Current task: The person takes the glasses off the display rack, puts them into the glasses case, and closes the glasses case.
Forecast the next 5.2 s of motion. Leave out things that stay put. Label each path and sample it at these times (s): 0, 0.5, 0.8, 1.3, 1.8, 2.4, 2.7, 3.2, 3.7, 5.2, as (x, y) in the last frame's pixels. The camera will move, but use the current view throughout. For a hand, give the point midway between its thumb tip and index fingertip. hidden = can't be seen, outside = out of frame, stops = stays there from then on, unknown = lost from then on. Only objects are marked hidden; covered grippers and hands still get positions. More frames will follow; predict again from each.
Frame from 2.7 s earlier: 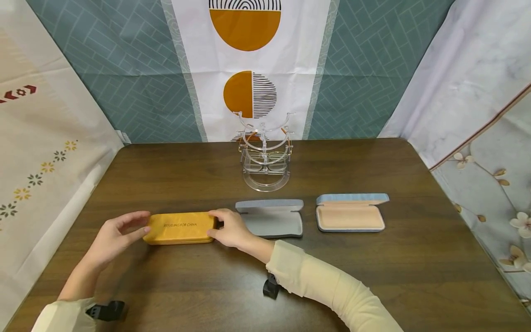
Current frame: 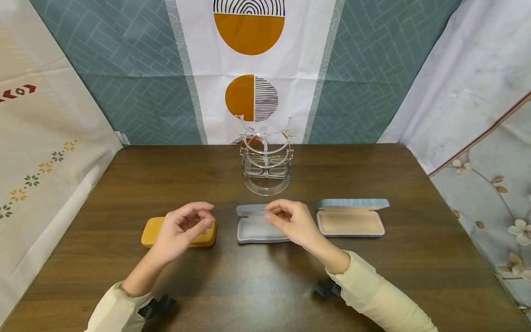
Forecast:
left hand: (209, 217) (215, 207) (215, 197) (215, 183) (217, 170) (218, 160) (221, 155) (227, 147) (234, 147) (236, 149)
right hand: (263, 214) (273, 204) (279, 195) (286, 182) (288, 171) (292, 162) (293, 158) (293, 153) (290, 152) (288, 150)

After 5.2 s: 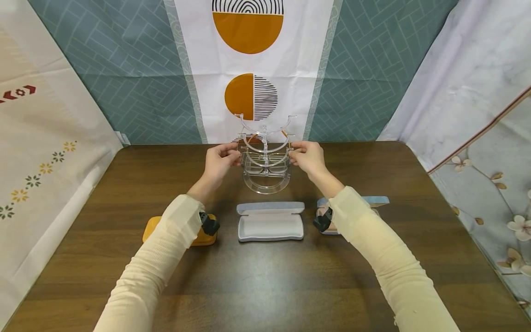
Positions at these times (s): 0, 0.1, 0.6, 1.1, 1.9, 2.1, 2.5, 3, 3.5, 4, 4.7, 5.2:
gold wire-frame glasses: (266, 156) (266, 156) (266, 159) (266, 162) (266, 167) (266, 169) (267, 172) (267, 177) (266, 182) (268, 188) (268, 192) (269, 193)
left hand: (236, 148) (236, 148) (235, 152) (235, 155) (234, 161) (235, 162) (235, 166) (235, 170) (233, 174) (234, 179) (235, 186) (237, 189)
right hand: (288, 148) (288, 148) (288, 150) (288, 154) (290, 160) (291, 161) (292, 164) (292, 168) (293, 173) (295, 176) (296, 180) (296, 181)

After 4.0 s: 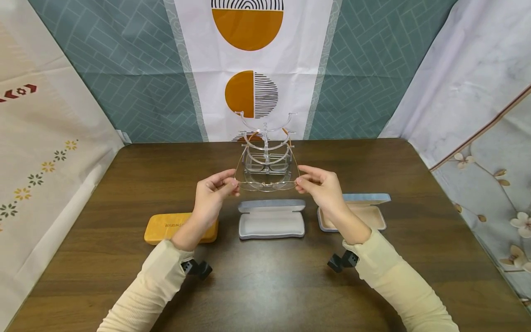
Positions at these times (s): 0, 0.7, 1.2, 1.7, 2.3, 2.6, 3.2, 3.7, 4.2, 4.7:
left hand: (234, 177) (236, 184) (237, 186) (239, 187) (240, 188) (241, 189) stops

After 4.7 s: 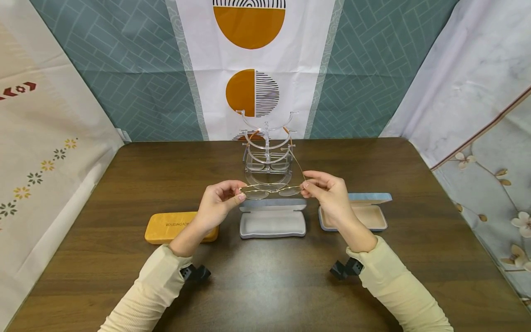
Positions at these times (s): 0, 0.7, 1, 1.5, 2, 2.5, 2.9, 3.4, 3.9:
right hand: (302, 179) (300, 182) (299, 183) (298, 183) (296, 183) (297, 185) (295, 187) stops

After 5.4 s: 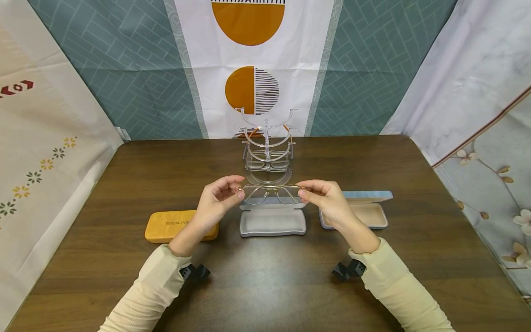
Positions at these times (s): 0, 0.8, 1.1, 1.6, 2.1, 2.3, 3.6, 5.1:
gold wire-frame glasses: (271, 193) (271, 196) (271, 196) (272, 196) (272, 196) (272, 198) (273, 208) (275, 216)
left hand: (242, 188) (249, 197) (248, 198) (248, 197) (248, 198) (248, 200) (249, 212) (248, 221)
right hand: (297, 189) (296, 189) (296, 190) (296, 195) (295, 200) (295, 201) (294, 211) (295, 218)

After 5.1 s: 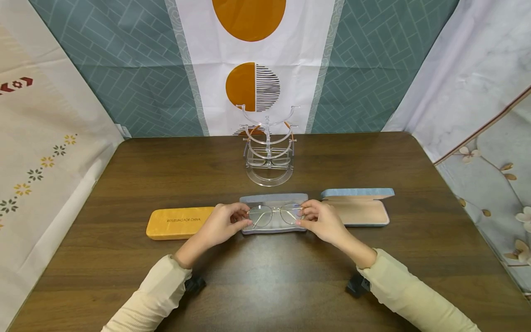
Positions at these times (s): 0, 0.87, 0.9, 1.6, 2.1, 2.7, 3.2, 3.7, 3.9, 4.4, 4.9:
left hand: (249, 219) (247, 216) (247, 216) (248, 219) (247, 221) (241, 219) (233, 211) (241, 198) (245, 196) (252, 197) (254, 199)
right hand: (296, 216) (297, 215) (297, 215) (297, 215) (297, 215) (299, 214) (304, 207) (301, 201) (297, 197) (291, 197) (290, 198)

